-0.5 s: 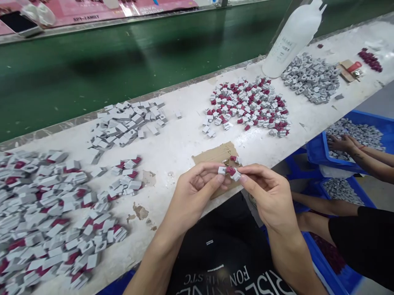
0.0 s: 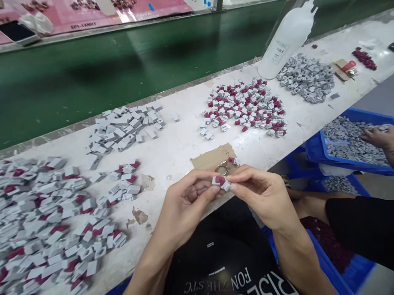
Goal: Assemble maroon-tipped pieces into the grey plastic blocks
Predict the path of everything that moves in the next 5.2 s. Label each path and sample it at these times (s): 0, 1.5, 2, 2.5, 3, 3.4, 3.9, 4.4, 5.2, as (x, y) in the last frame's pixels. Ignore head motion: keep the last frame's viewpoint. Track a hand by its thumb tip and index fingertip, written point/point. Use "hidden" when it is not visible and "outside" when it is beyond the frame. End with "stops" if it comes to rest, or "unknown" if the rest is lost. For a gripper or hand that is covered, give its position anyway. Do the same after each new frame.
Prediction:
grey plastic block: hidden (158, 143) (201, 180) (207, 177) (213, 173) (225, 172) (225, 172) (225, 176) (142, 189)
maroon-tipped grey piece: hidden (242, 140) (232, 174) (229, 175) (236, 173) (238, 173) (236, 174) (234, 178) (148, 186)
left hand: (223, 184)/(224, 179) (157, 147)/(163, 148) (212, 183)/(203, 177) (214, 181)/(210, 176) (223, 175)/(219, 172) (233, 174)/(231, 170) (234, 175)/(232, 170) (236, 181)/(235, 174) (143, 190)/(146, 186)
right hand: (226, 186)/(226, 184) (245, 142)/(242, 141) (239, 177)/(234, 178) (234, 176)/(229, 179) (239, 173)/(240, 171) (241, 174)/(242, 171) (240, 174)/(240, 172) (237, 178)/(239, 175) (266, 141)/(270, 131)

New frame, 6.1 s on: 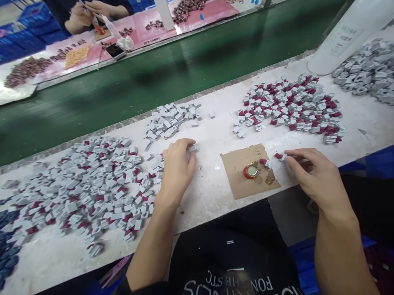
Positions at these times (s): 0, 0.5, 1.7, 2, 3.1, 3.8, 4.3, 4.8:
grey plastic block: (192, 148) (214, 163) (239, 168) (250, 167) (227, 156) hidden hidden hidden
maroon-tipped grey piece: (281, 157) (283, 158) (259, 172) (267, 171) (232, 159) hidden hidden hidden
grey plastic block: hidden hidden hidden hidden hidden hidden (205, 155) (231, 166)
maroon-tipped grey piece: hidden hidden hidden hidden hidden (292, 152) (283, 157) (259, 172)
left hand: (191, 153)/(196, 145) (214, 164)/(218, 163) (241, 173)/(242, 166) (254, 173)/(252, 167) (229, 160)/(232, 158) (175, 134)/(169, 137) (215, 159)/(208, 150) (230, 170)/(235, 164)
right hand: (286, 157)/(283, 154) (282, 163)/(282, 159) (266, 175)/(257, 175) (270, 174)/(270, 169) (292, 149)/(293, 141) (290, 159)/(288, 158) (288, 161)/(286, 159) (268, 175)/(260, 175)

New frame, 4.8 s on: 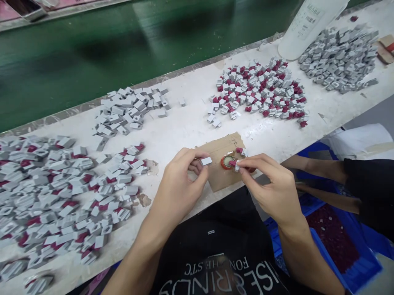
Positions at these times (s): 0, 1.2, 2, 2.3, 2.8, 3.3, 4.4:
grey plastic block: (206, 161) (231, 162) hidden hidden hidden hidden hidden
grey plastic block: hidden hidden hidden hidden (172, 139) (199, 158) (231, 159)
maroon-tipped grey piece: hidden hidden (236, 114) (247, 125) (248, 145) (234, 163) (242, 161)
left hand: (205, 165)/(211, 158) (240, 166)/(242, 160) (183, 149)/(185, 147) (137, 131)/(132, 126) (177, 142)/(174, 136) (215, 159)/(207, 155) (239, 165)/(237, 159)
right hand: (244, 166)/(235, 167) (242, 165)/(242, 162) (233, 116)/(233, 116) (246, 132)/(248, 129) (253, 148)/(251, 147) (241, 165)/(237, 168) (245, 162)/(247, 161)

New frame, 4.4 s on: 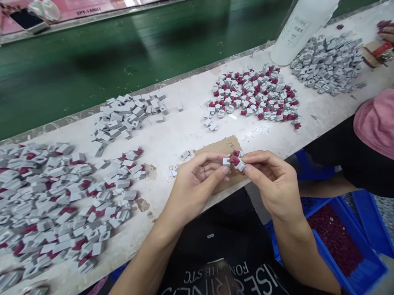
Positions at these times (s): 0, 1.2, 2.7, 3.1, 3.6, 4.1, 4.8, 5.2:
grey plastic block: hidden hidden (176, 148) (180, 150) (204, 156) (220, 158) (230, 162) (209, 153)
maroon-tipped grey piece: hidden (270, 141) (252, 152) (249, 156) (230, 165) (243, 160) (239, 164) (217, 156)
left hand: (235, 167)/(232, 161) (142, 144)/(138, 138) (177, 141)/(174, 143) (191, 150)/(183, 145) (212, 160)/(207, 151) (227, 162)/(223, 156) (237, 165)/(237, 160) (210, 157)/(209, 153)
right hand: (241, 164)/(242, 163) (268, 139)/(278, 139) (251, 155)/(250, 153) (255, 159)/(250, 156) (237, 167)/(227, 166) (246, 163)/(244, 157) (239, 165)/(238, 161) (244, 147)/(240, 133)

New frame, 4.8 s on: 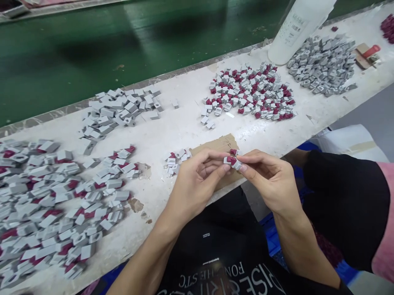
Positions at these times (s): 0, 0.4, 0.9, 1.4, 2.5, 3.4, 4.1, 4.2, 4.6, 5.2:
grey plastic block: (227, 161) (204, 152) (157, 157) stops
maroon-tipped grey piece: (236, 163) (212, 155) (163, 159) (164, 156) stops
grey plastic block: hidden hidden hidden hidden (203, 166) (203, 170) (206, 167) (209, 168) (216, 166) (221, 171)
maroon-tipped grey piece: hidden hidden (285, 122) (265, 150) (253, 163) (231, 166) (230, 164) (231, 164) (230, 167) (227, 173)
left hand: (234, 164)/(234, 159) (207, 155)/(206, 151) (159, 149)/(164, 152) (131, 126)/(131, 122) (212, 171)/(212, 162) (216, 173)/(215, 165) (216, 170)/(214, 163) (219, 172)/(215, 165) (229, 169)/(224, 164) (227, 178)/(225, 174)
right hand: (236, 164)/(235, 159) (241, 146)/(237, 131) (281, 126)/(288, 123) (265, 148)/(267, 148) (248, 169)/(252, 165) (239, 169)/(236, 168) (237, 168)/(233, 168) (238, 167)/(235, 166) (235, 170)/(237, 167) (225, 178)/(225, 178)

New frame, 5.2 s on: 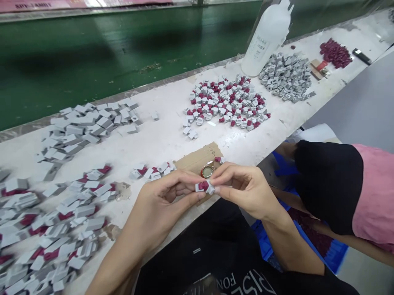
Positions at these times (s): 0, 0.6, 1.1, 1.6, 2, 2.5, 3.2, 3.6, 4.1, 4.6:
grey plastic block: (199, 188) (148, 153) (146, 161) stops
maroon-tipped grey piece: (208, 188) (156, 153) (154, 157) stops
grey plastic block: hidden hidden hidden hidden (142, 143) (160, 170) (187, 179) (188, 182) (190, 184) (200, 173)
maroon-tipped grey piece: hidden hidden (257, 139) (253, 157) (245, 161) (245, 159) (214, 177) (213, 177) (214, 176) (219, 173)
left hand: (210, 191)/(208, 187) (155, 155)/(155, 158) (117, 141)/(107, 134) (133, 139)/(135, 134) (150, 147)/(140, 141) (175, 173)/(168, 165) (194, 181)/(193, 177) (192, 180)/(193, 179) (199, 184)/(192, 187) (207, 174)/(206, 172)
right hand: (209, 191)/(208, 191) (259, 130)/(254, 124) (255, 142)/(254, 137) (250, 160)/(252, 154) (240, 165)/(245, 158) (244, 162)/(246, 156) (221, 177)/(213, 179) (221, 176)/(212, 178) (221, 175)/(212, 177) (222, 173)/(220, 171)

